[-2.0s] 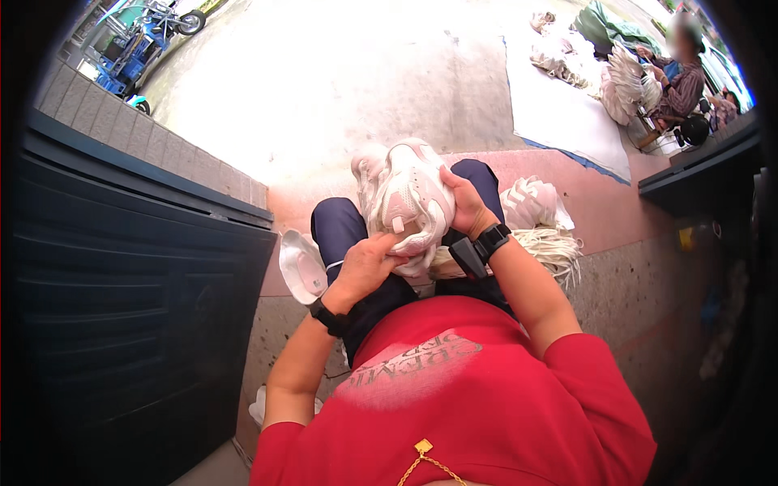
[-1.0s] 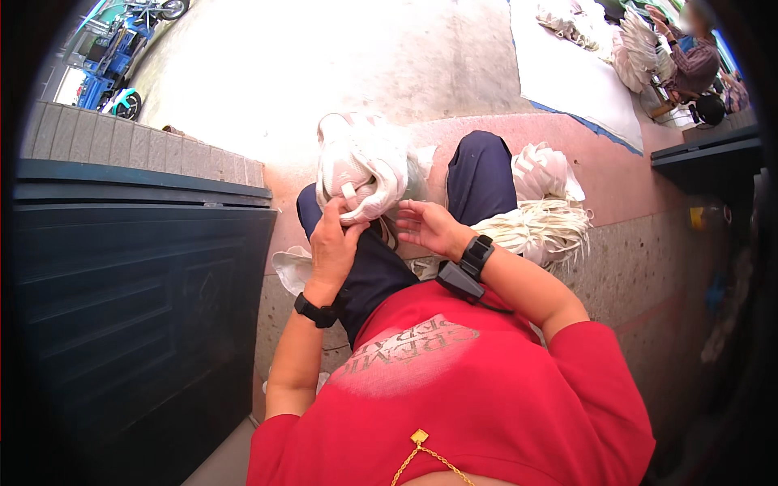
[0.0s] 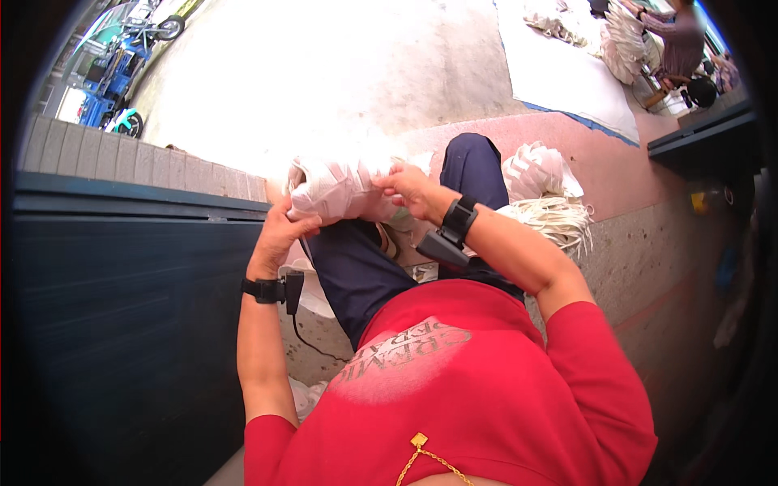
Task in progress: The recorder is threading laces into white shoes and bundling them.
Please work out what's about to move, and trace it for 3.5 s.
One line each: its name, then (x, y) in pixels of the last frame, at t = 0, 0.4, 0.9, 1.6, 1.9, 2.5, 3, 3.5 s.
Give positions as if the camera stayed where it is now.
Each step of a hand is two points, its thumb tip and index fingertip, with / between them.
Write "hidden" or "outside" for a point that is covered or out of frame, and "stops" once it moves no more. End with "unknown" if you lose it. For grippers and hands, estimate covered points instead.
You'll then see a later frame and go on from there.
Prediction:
stack of white shoe uppers: (343, 188) (266, 169) (266, 205) (259, 199) (321, 197) (382, 183) (388, 189) (388, 193)
left hand: (319, 219)/(315, 198) (240, 194)/(241, 185) (256, 235)/(252, 222) (264, 238)/(254, 222) (340, 241)/(324, 216) (412, 239)/(404, 226) (381, 208)/(370, 212) (381, 212)/(374, 217)
right hand: (373, 180)/(380, 179) (287, 125)/(293, 128) (314, 152)/(313, 149) (295, 127)/(291, 145) (380, 146)/(369, 158) (413, 189)/(423, 173) (408, 202)/(418, 185) (408, 208)/(417, 199)

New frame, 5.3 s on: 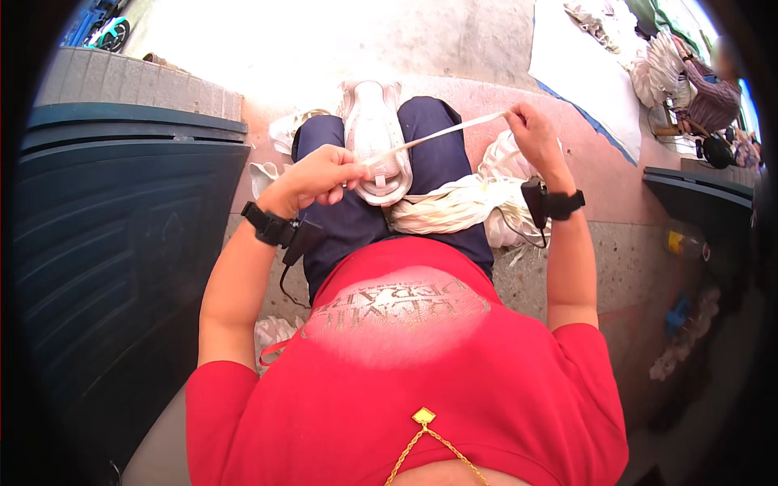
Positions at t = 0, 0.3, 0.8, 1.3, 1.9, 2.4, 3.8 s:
white shoelace: (435, 134) (391, 133) (384, 114) (375, 116) (362, 116) (376, 114) (394, 129)
left hand: (369, 170)/(368, 183) (397, 152)/(393, 159) (373, 122)/(363, 117) (371, 119)/(366, 120) (360, 121)/(354, 111) (351, 127)/(349, 125) (383, 118)/(385, 127)
right hand: (504, 117)/(506, 120) (395, 131)/(391, 132) (396, 109)/(395, 120) (383, 116)/(383, 118) (380, 115)/(373, 109) (386, 121)/(384, 110) (410, 143)/(406, 143)

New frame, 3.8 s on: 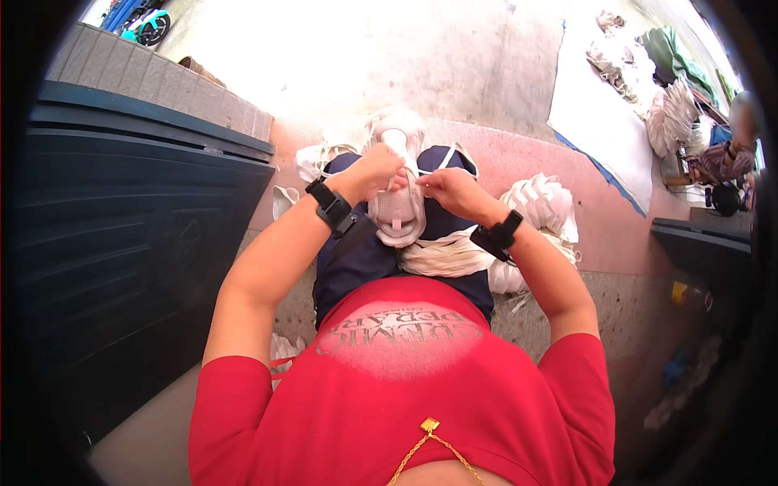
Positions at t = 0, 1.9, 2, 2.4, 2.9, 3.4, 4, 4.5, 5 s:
white shoelace: (413, 174) (382, 169) (379, 170) (376, 163) (379, 154) (387, 154) (376, 166) (400, 171) (400, 158)
left hand: (403, 162)/(405, 171) (388, 188)/(381, 187) (383, 190)/(378, 189) (370, 173)/(371, 176) (370, 158)/(366, 162) (377, 159)/(370, 158) (373, 175)/(377, 167) (403, 191)/(406, 180) (395, 162)/(399, 165)
right hand: (426, 189)/(423, 188) (403, 195)/(401, 184) (400, 200)/(398, 191) (385, 160)/(392, 153) (388, 152)/(397, 153) (399, 144)/(398, 160) (382, 176)/(386, 177) (420, 191)/(424, 196) (421, 152)/(405, 154)

